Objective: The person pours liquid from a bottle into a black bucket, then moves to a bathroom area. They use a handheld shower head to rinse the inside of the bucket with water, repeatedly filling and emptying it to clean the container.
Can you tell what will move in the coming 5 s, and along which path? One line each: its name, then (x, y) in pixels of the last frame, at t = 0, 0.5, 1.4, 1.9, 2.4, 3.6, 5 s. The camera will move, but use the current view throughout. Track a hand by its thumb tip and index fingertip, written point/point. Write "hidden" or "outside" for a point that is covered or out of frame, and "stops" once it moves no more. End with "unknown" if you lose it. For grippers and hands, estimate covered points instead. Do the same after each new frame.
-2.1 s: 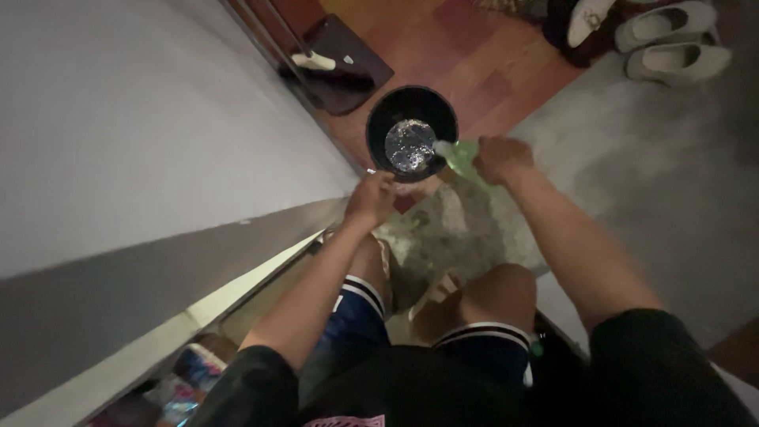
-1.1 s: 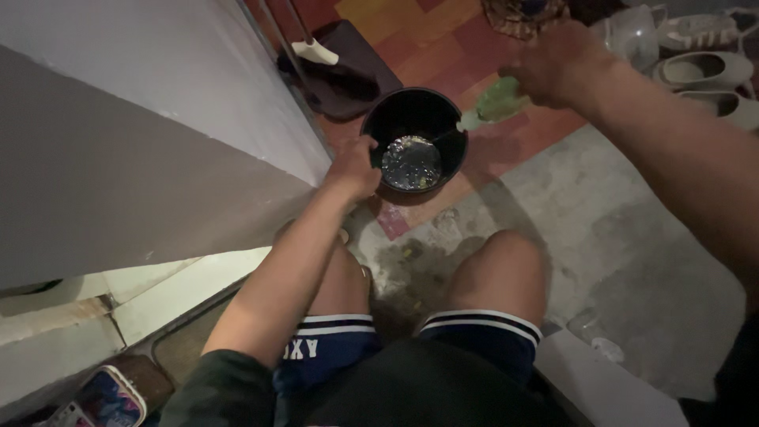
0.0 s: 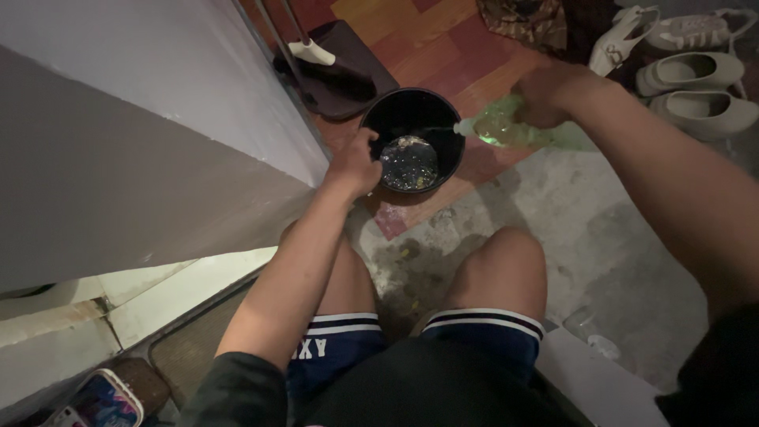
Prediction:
clear bottle of green liquid: (531, 125) (546, 137) (544, 126) (585, 100) (577, 10) (557, 24) (581, 83)
left hand: (376, 162)/(373, 133) (378, 156)/(376, 130) (390, 141)/(391, 125) (385, 137)/(388, 121) (374, 136)/(377, 120) (371, 141)/(374, 125) (373, 128)/(376, 112)
right hand: (519, 121)/(517, 101) (524, 132)/(535, 113) (529, 123)/(532, 92) (560, 91)/(555, 84) (494, 28)/(491, 16) (485, 44)/(484, 35) (526, 91)/(502, 83)

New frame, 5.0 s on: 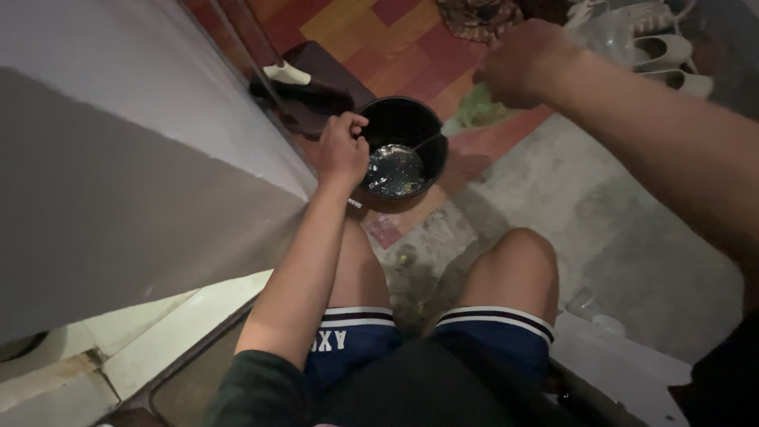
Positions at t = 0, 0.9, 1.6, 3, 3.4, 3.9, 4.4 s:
black bucket with pink exterior: (400, 151) (400, 151) (400, 151) (400, 151) (392, 153) (514, 133) hidden
clear bottle of green liquid: (551, 74) outside hidden hidden hidden hidden hidden
left hand: (360, 140)/(362, 124) outside unknown
right hand: (502, 87)/(478, 82) outside unknown

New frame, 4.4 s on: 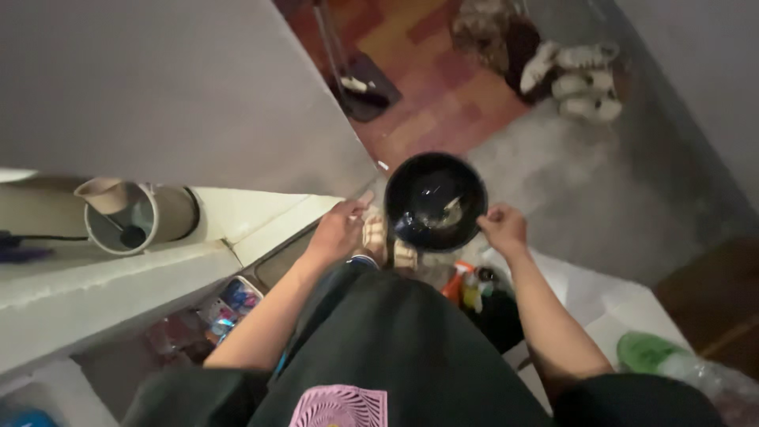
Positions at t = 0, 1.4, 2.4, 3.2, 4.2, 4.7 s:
black bucket with pink exterior: (435, 202) (138, 222) (56, 114) (109, 113) (119, 120) (119, 120)
left hand: (359, 220)/(361, 208) (152, 312)/(151, 305) (13, 218)/(9, 212) (98, 180)/(95, 175) (88, 186)/(84, 184) (86, 242)/(69, 263)
right hand: (480, 219)/(489, 220) (224, 208)/(231, 209) (123, 100)/(128, 96) (150, 110)/(155, 108) (111, 121)/(110, 114) (111, 225)/(110, 230)

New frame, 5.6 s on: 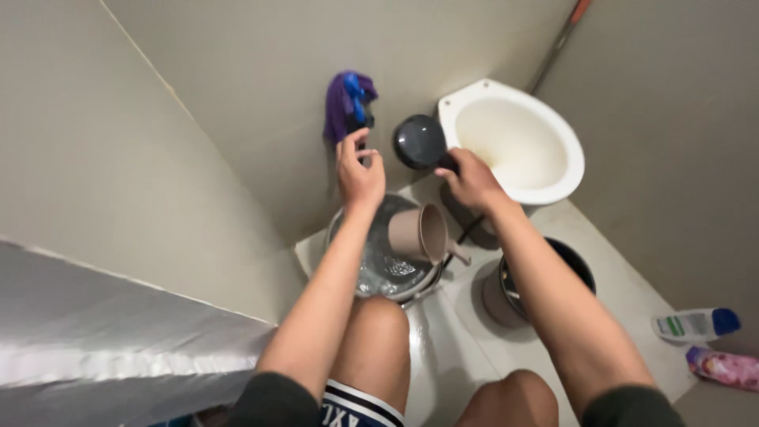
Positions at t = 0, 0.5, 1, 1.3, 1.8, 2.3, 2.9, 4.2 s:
black handheld shower head: (427, 147) (494, 174) (527, 205) (586, 253) (656, 346) (672, 353) (680, 321) (635, 295)
blue faucet handle: (355, 95) (356, 86) (362, 79) (351, 105) stops
left hand: (373, 154)/(364, 133) (386, 126)/(360, 94) (398, 112)/(363, 82) (471, 246)/(472, 239) (512, 293)/(511, 286) (509, 291)/(508, 284) (514, 297)/(513, 289) (504, 291)/(505, 285)
right hand: (436, 171)/(445, 156) (484, 199)/(496, 199) (516, 227)/(518, 227) (566, 268)/(568, 272) (628, 349)/(626, 357) (641, 355)/(645, 359) (647, 321)/(654, 321) (616, 306)/(625, 319)

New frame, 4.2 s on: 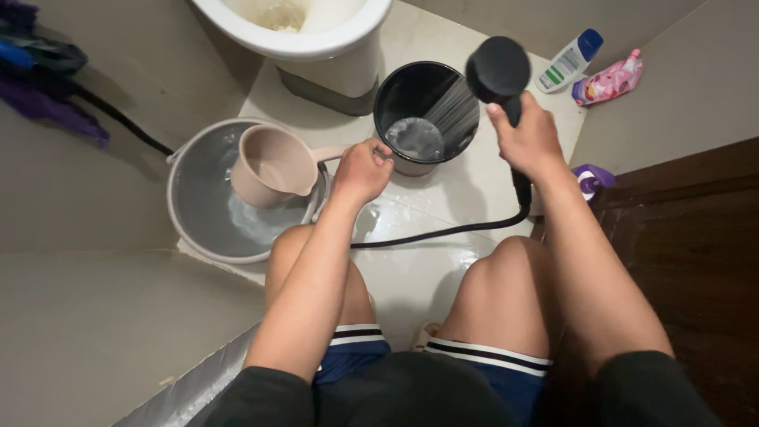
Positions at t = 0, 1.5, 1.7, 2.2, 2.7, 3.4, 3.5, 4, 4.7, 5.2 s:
black handheld shower head: (502, 82) (503, 65) (501, 65) (495, 64) (502, 67) (515, 74) (510, 78) (483, 90) (409, 60) (419, 68)
left hand: (387, 161)/(385, 153) (387, 162)/(386, 153) (387, 164)/(385, 155) (389, 165)/(387, 156) (391, 165)/(390, 155) (397, 165)/(395, 156) (397, 165)/(396, 156) (420, 161)/(420, 156) (393, 113)/(393, 124) (396, 126)/(408, 131)
right hand: (490, 106)/(505, 113) (489, 92)/(508, 105) (486, 90)/(504, 99) (481, 89)/(496, 95) (487, 94)/(500, 100) (499, 101)/(509, 113) (495, 105)/(505, 119) (473, 117)/(485, 116) (484, 135)/(485, 136) (474, 137)/(471, 145)

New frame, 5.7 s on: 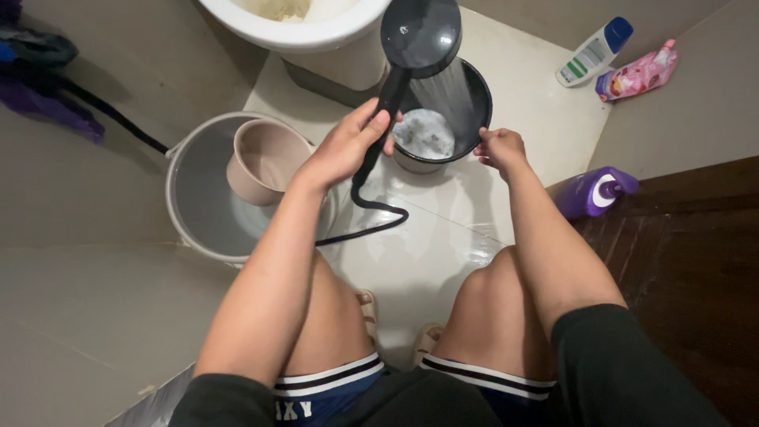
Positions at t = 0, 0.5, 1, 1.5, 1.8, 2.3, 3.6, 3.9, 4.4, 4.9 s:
black bucket with pink exterior: (440, 115) (439, 118) (427, 140) (414, 142) (418, 135) (418, 130) (456, 74) (472, 55) (482, 44) (459, 63)
black handheld shower head: (414, 52) (381, 49) (343, 65) (324, 66) (333, 67) (346, 66) (319, 51) (323, 50) (340, 45) (358, 46)
left hand: (389, 114)/(399, 121) (361, 113)/(368, 121) (325, 124)/(333, 134) (309, 126)/(317, 137) (315, 126)/(321, 137) (327, 123)/(332, 136) (311, 112)/(324, 121) (314, 110)/(328, 121) (328, 106)/(342, 116) (345, 106)/(354, 118)
right hand: (483, 130)/(484, 141) (478, 96)/(489, 105) (424, 109)/(437, 105) (427, 105)/(435, 94) (449, 92)/(456, 83) (457, 94)/(460, 88) (442, 46)/(446, 40) (443, 29)/(445, 28) (451, 17)/(452, 12) (480, 29)/(481, 27)

